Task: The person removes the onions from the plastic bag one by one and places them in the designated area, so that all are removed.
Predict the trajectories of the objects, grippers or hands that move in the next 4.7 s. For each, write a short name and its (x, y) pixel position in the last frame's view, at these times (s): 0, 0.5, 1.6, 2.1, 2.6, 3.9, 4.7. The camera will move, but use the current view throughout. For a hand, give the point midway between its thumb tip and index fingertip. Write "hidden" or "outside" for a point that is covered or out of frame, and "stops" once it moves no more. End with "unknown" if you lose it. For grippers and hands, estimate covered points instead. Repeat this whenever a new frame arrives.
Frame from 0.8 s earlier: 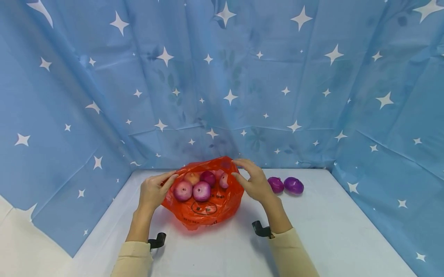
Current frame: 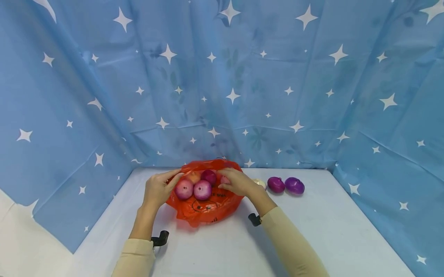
right hand: (220, 181) (220, 184) (224, 188) (226, 188) (228, 189) (222, 189) (229, 180)

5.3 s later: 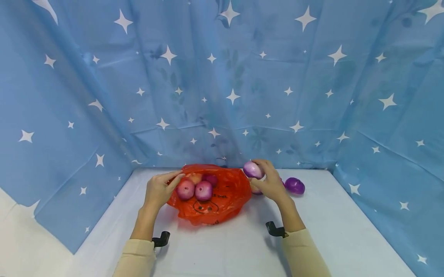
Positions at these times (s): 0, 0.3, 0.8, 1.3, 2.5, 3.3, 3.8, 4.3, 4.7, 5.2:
pale purple and white onion: (253, 170) (272, 165) (299, 167) (309, 171) (315, 182) (313, 184) stops
right hand: (254, 170) (275, 165) (303, 165) (316, 169) (322, 181) (321, 183) (320, 184) (319, 178) (296, 161) (258, 160)

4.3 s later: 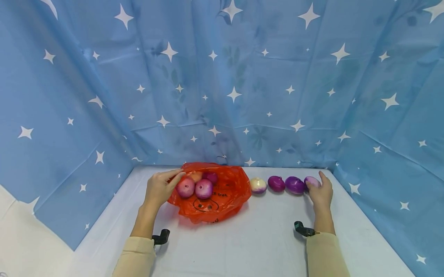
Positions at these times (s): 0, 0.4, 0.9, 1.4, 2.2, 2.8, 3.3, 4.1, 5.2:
large light purple onion: (204, 189) (204, 189) (204, 189) (204, 189) (204, 189) (204, 189) (203, 189) (203, 189) (215, 187)
right hand: (320, 177) (297, 160) (259, 159) (246, 163) (216, 177) (210, 185) (205, 187) (203, 192) (215, 189)

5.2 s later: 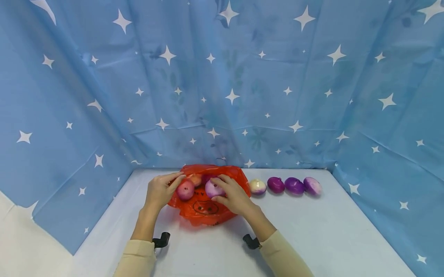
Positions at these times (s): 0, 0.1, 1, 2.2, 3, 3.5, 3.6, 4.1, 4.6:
large light purple onion: (214, 189) (217, 187) (253, 177) (299, 191) (312, 199) (318, 203) stops
right hand: (215, 190) (217, 189) (254, 177) (299, 191) (314, 195) (320, 199) (320, 199) (323, 197) (292, 177)

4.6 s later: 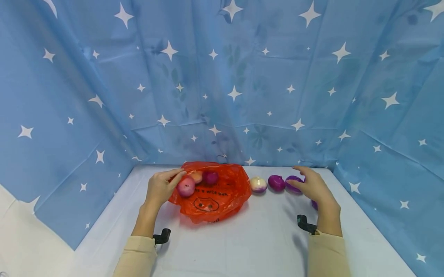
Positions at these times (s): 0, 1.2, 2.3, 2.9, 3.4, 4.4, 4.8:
dark purple onion: (210, 177) (210, 177) (209, 178) (210, 179) (210, 182) (209, 189) (220, 187)
right hand: (293, 175) (218, 184) (209, 180) (210, 181) (210, 182) (208, 190) (219, 188)

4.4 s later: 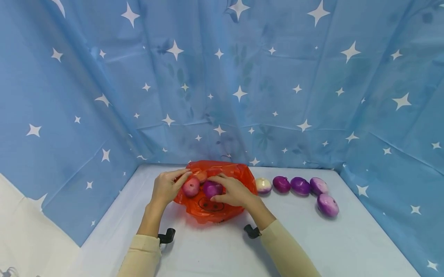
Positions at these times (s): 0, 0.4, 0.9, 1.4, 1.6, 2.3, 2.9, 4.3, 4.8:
dark purple onion: (213, 189) (224, 188) (245, 178) (256, 176) (260, 176) (280, 181) (295, 188) (303, 198) (304, 198)
right hand: (212, 190) (224, 189) (245, 178) (255, 176) (259, 176) (280, 180) (293, 188) (304, 198) (307, 200)

